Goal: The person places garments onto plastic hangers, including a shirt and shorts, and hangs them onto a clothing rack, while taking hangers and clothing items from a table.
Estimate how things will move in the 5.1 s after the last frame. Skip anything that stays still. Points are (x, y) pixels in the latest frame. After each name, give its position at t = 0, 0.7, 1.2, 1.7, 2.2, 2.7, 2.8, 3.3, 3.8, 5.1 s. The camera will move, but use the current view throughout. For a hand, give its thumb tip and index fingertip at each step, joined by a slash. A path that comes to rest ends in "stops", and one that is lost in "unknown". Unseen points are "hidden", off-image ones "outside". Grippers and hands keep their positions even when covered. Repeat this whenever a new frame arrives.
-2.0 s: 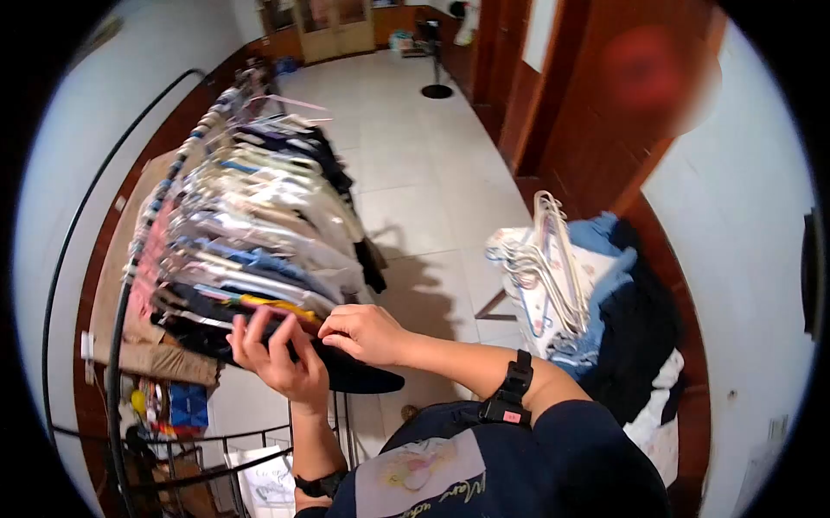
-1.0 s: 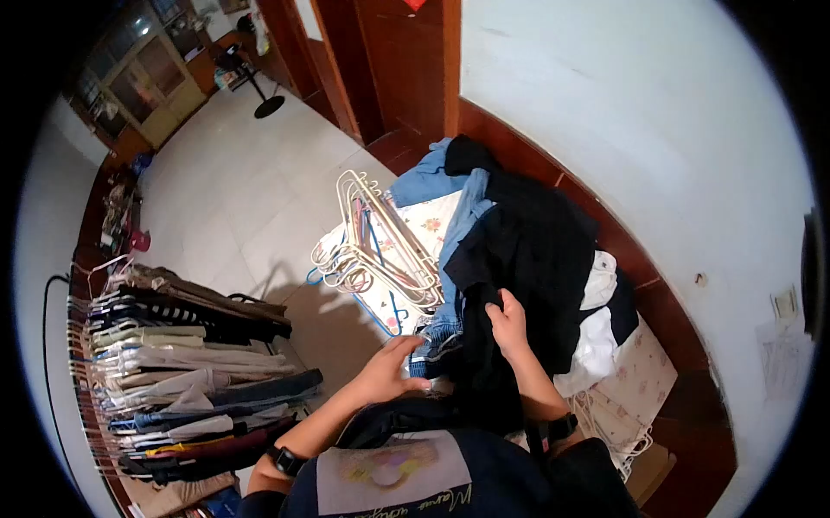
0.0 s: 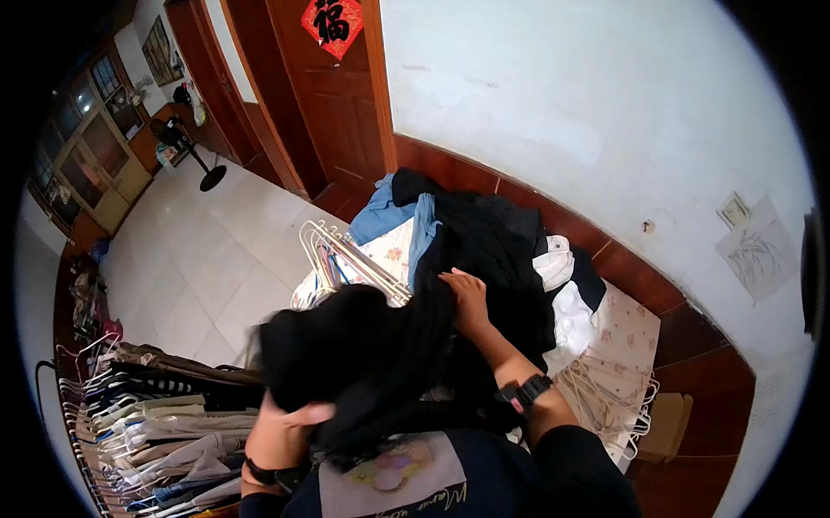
black shorts: (370, 352) (262, 379) (284, 414) (295, 431) (271, 421) (264, 409) (264, 408) (281, 386) (265, 378) (234, 372)
cream plastic hanger: hidden hidden (344, 262) (337, 263) (309, 214) (231, 330) (236, 336) (234, 298) (297, 282) (301, 212)
left hand: (328, 410)/(327, 337) (221, 440)/(203, 376) (286, 442)/(278, 410) (256, 449)/(269, 430) (248, 409)/(253, 390) (251, 384)/(260, 373) (250, 390)/(258, 377) (270, 426)/(264, 416) (207, 407)/(205, 394) (194, 431)/(190, 419)
right hand: (447, 299)/(442, 273) (325, 296)/(307, 294) (347, 316)/(346, 303) (361, 292)/(363, 289) (349, 265)/(353, 253) (245, 362)/(240, 338) (250, 352)/(247, 345) (240, 304)/(238, 304) (302, 282)/(303, 282) (297, 256)/(301, 244)

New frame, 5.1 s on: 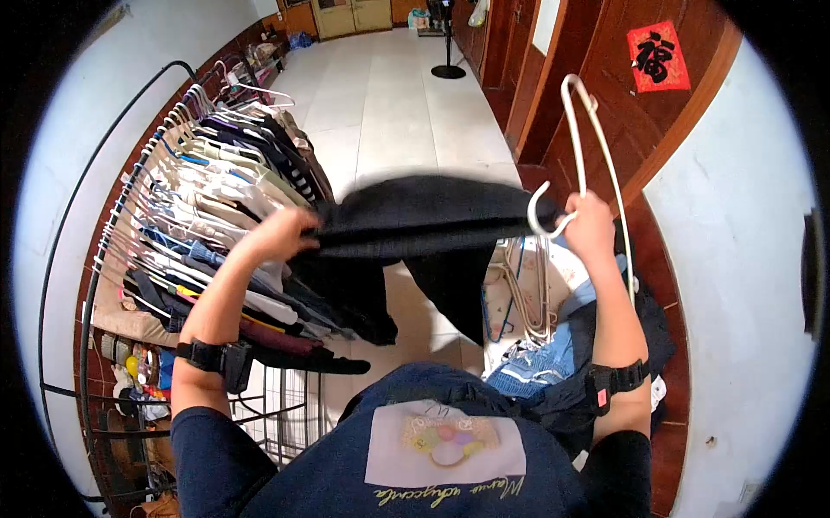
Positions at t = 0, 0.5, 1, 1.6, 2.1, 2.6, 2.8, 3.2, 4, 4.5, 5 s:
black shorts: (421, 240) (385, 277) (379, 286) (391, 243) (384, 260) (402, 273) (400, 277) (409, 292) (362, 380) (249, 357) (207, 325)
cream plastic hanger: (597, 194) (532, 220) (483, 265) (523, 181) (424, 179) (420, 209) (413, 218) (397, 242) (254, 392) (107, 346) (105, 310)
left hand: (309, 241)/(316, 228) (346, 190)/(358, 197) (391, 215)/(376, 211) (394, 162)/(392, 149) (291, 195)/(284, 185) (299, 231)/(293, 223) (300, 235)/(286, 230) (290, 274)/(286, 267) (225, 398)/(213, 392) (151, 348)/(128, 348) (191, 331)/(155, 320)
right hand: (561, 217)/(572, 213) (569, 243)/(553, 224) (493, 260)/(478, 251) (442, 292)/(463, 231) (532, 273)/(538, 262) (543, 245)/(551, 235) (526, 248)/(531, 238) (501, 243)/(502, 236) (466, 389)/(424, 360) (214, 370)/(199, 350) (172, 341)/(165, 329)

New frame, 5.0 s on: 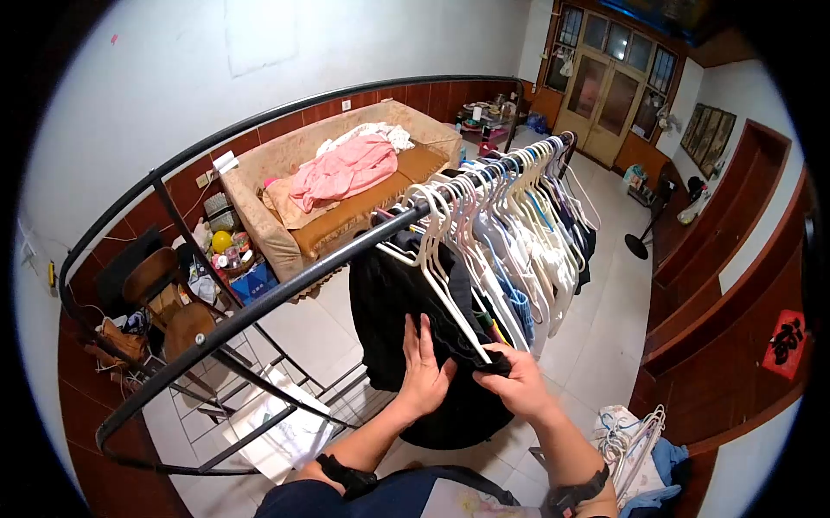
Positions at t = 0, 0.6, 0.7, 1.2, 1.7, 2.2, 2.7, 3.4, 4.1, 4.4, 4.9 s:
black shorts: (421, 343) (445, 349) (452, 362) (451, 383) stops
cream plastic hanger: (434, 275) (447, 302) (450, 310) (442, 316) stops
black ribbed-waist shorts: hidden hidden hidden outside outside outside hidden (648, 409) (628, 449) (642, 456) (619, 455)
left hand: (454, 360)/(423, 316) (473, 395)/(449, 354) (492, 419)/(477, 381) (560, 476)/(571, 473) (602, 516)/(610, 514) (633, 510)/(642, 507) outside/(702, 470) (634, 385)/(645, 391) (610, 443)/(614, 438) (619, 434)/(617, 432) (628, 429)/(638, 416)
right hand: (476, 376)/(471, 355) (501, 407)/(512, 382) (510, 419)/(515, 405) (615, 509)/(622, 504) outside unknown

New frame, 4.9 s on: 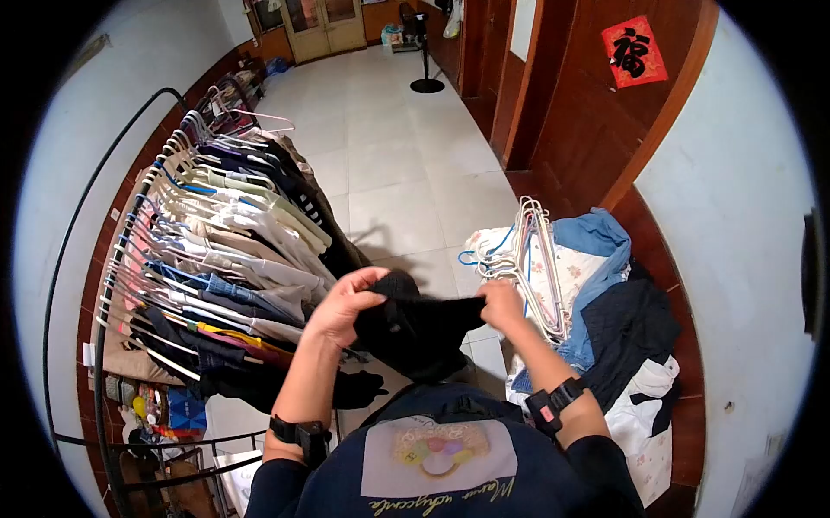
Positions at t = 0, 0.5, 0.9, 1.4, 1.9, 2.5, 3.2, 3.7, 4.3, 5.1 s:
black ribbed-waist shorts: (415, 330) (424, 287) (436, 287) (456, 296) (441, 320) (439, 324) (471, 301) (418, 306) (400, 340) (395, 343)
pale gray plastic hanger: hidden hidden hidden hidden hidden (538, 244) (528, 258) (515, 307) (529, 267) (530, 294)
left hand: (387, 302)/(396, 275) (322, 275)/(334, 256) (333, 257)/(343, 248) (367, 277)/(375, 260) (388, 311)/(387, 280) (375, 338)/(367, 306) (418, 277)/(423, 240) (363, 274)/(355, 230) (322, 332)/(328, 309) (349, 293)/(360, 284)
right hand: (487, 302)/(481, 296) (517, 239)/(506, 233) (506, 236)/(498, 231) (521, 244)/(523, 245) (512, 261)/(513, 251) (523, 255)/(522, 248) (511, 275)/(510, 267) (501, 311)/(494, 290) (529, 280)/(525, 269) (523, 318)/(517, 287)

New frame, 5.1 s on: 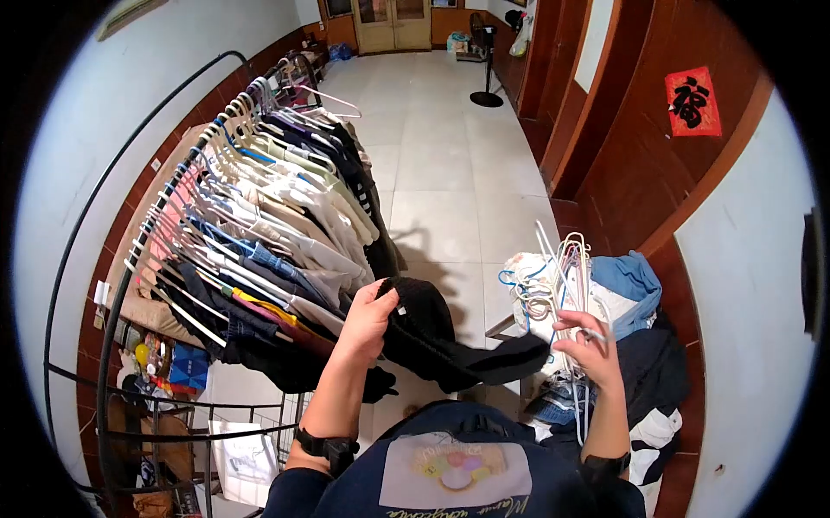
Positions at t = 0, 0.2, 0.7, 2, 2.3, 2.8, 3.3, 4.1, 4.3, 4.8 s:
black ribbed-waist shorts: (447, 347) (433, 337) (423, 323) (488, 336) (480, 331) (491, 332) (499, 294) (483, 321) (492, 319) (514, 306)
pale gray plastic hanger: (571, 324) (562, 292) (513, 354) (545, 351) (544, 349) (554, 318) (592, 231) (501, 258) (507, 256) (530, 237)
left hand: (401, 290)/(413, 283) (412, 284)/(420, 284) (416, 279)/(414, 282) (489, 298)/(497, 289) (480, 298)/(490, 290) (485, 288)/(492, 272) (498, 228)/(500, 205) (397, 264)/(403, 248) (396, 262)/(402, 247) (406, 250)/(410, 234)
right hand: (560, 345)/(560, 315) (591, 341)/(576, 319) (548, 367)/(535, 364) (568, 362)/(563, 353) (571, 362)/(566, 355) (564, 315)/(563, 316) (483, 364)/(496, 318) (605, 328)/(605, 328) (616, 318)/(617, 320) (624, 289)/(638, 286)

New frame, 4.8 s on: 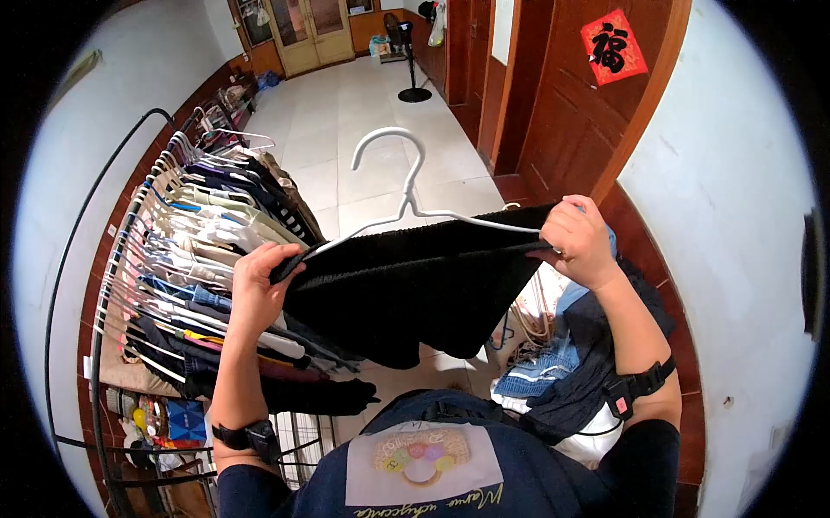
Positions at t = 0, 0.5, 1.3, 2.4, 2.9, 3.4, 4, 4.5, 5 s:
black ribbed-waist shorts: (409, 291) (401, 297) (392, 314) (395, 273) (389, 239) (384, 198) (407, 303) (359, 396) (212, 446)
pale gray plastic hanger: (409, 220) (415, 206) (402, 235) (388, 163) (377, 102) (366, 36) (379, 252) (359, 362) (174, 392)
left hand: (300, 263)/(297, 247) (309, 248)/(303, 235) (322, 251)/(316, 239) (299, 220)/(293, 204) (406, 345)/(414, 317) (437, 370)/(440, 343) (332, 343)/(273, 308) (298, 450)/(283, 415) (171, 423)/(140, 416)
right hand: (539, 246)/(552, 240) (494, 245)/(502, 220) (394, 239)/(391, 239) (506, 214)/(511, 209) unknown

